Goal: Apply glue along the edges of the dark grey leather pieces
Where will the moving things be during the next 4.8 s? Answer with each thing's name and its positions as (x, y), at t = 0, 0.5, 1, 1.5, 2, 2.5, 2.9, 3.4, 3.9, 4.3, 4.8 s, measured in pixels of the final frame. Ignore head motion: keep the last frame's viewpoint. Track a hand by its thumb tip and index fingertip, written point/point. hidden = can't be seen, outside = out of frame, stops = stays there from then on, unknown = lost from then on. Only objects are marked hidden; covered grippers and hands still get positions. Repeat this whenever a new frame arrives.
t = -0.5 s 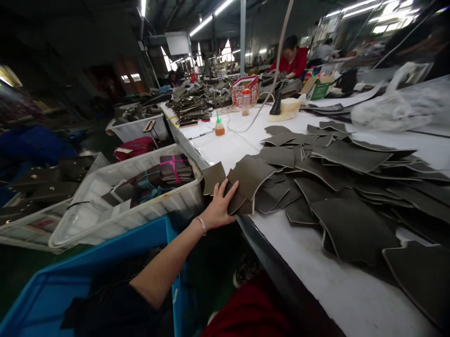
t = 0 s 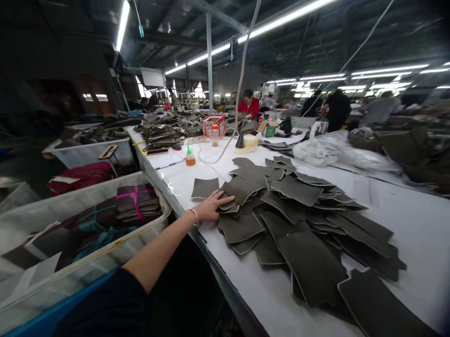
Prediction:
dark grey leather piece: (380, 305) (380, 305) (379, 311) (370, 302) (376, 325) (377, 330) stops
bunch of dark grey leather pieces: (226, 194) (211, 191) stops
left hand: (214, 213)/(231, 197) (266, 234)/(272, 228) outside outside outside outside outside outside outside outside outside

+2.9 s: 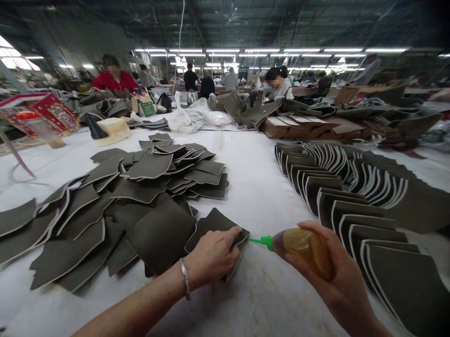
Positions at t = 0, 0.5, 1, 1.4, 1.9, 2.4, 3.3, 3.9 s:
glue bottle with green nozzle: (302, 250) (303, 253) (298, 261) (299, 270) (295, 281) (301, 262) (306, 253) (307, 248)
right hand: (291, 250)/(299, 229) (294, 251)/(301, 231) (291, 258)/(295, 237) (294, 271)/(296, 246) (292, 279)/(294, 251) (297, 266)/(302, 244) (299, 255)/(308, 235) (301, 253)/(311, 229)

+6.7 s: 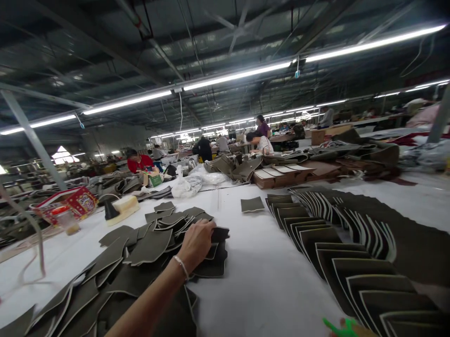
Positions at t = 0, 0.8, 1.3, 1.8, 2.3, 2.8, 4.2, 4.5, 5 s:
dark grey leather piece: (217, 234) outside outside outside outside outside outside outside outside
left hand: (210, 233)/(216, 236) outside outside outside outside outside outside outside outside

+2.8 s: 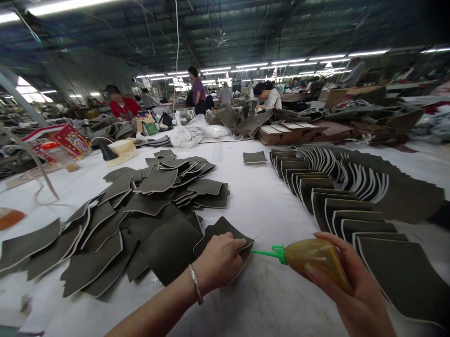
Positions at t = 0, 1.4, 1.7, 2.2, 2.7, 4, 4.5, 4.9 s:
glue bottle with green nozzle: (315, 261) (304, 263) (300, 269) (298, 275) (296, 288) (307, 271) (299, 283) (310, 271)
left hand: (234, 255)/(244, 256) (241, 257)/(249, 251) (241, 257)/(249, 252) (240, 256)/(250, 247) (239, 257)/(248, 243) (241, 254)/(249, 245) stops
right hand: (305, 260)/(312, 238) (294, 257)/(302, 242) (293, 264)/(299, 248) (291, 273)/(297, 256) (289, 287)/(294, 266) (297, 280)/(306, 257) (297, 277)/(302, 256) (302, 271)/(314, 253)

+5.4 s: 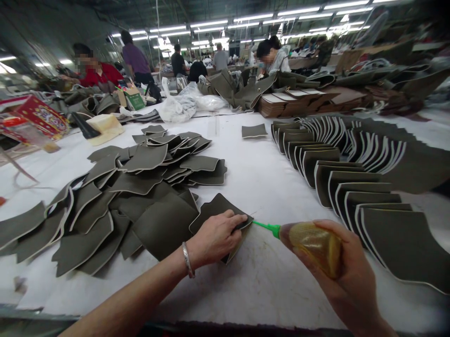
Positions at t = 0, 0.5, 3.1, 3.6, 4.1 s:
glue bottle with green nozzle: (310, 244) (309, 248) hidden hidden (359, 259)
dark grey leather piece: (220, 222) (220, 222) (257, 131) stops
dark grey leather piece: (201, 163) (201, 163) (200, 166) (225, 216) (243, 242)
left hand: (238, 229)/(249, 219) (238, 229)/(249, 220) (209, 166)/(207, 161) (212, 188)/(229, 190) (232, 216)/(241, 213)

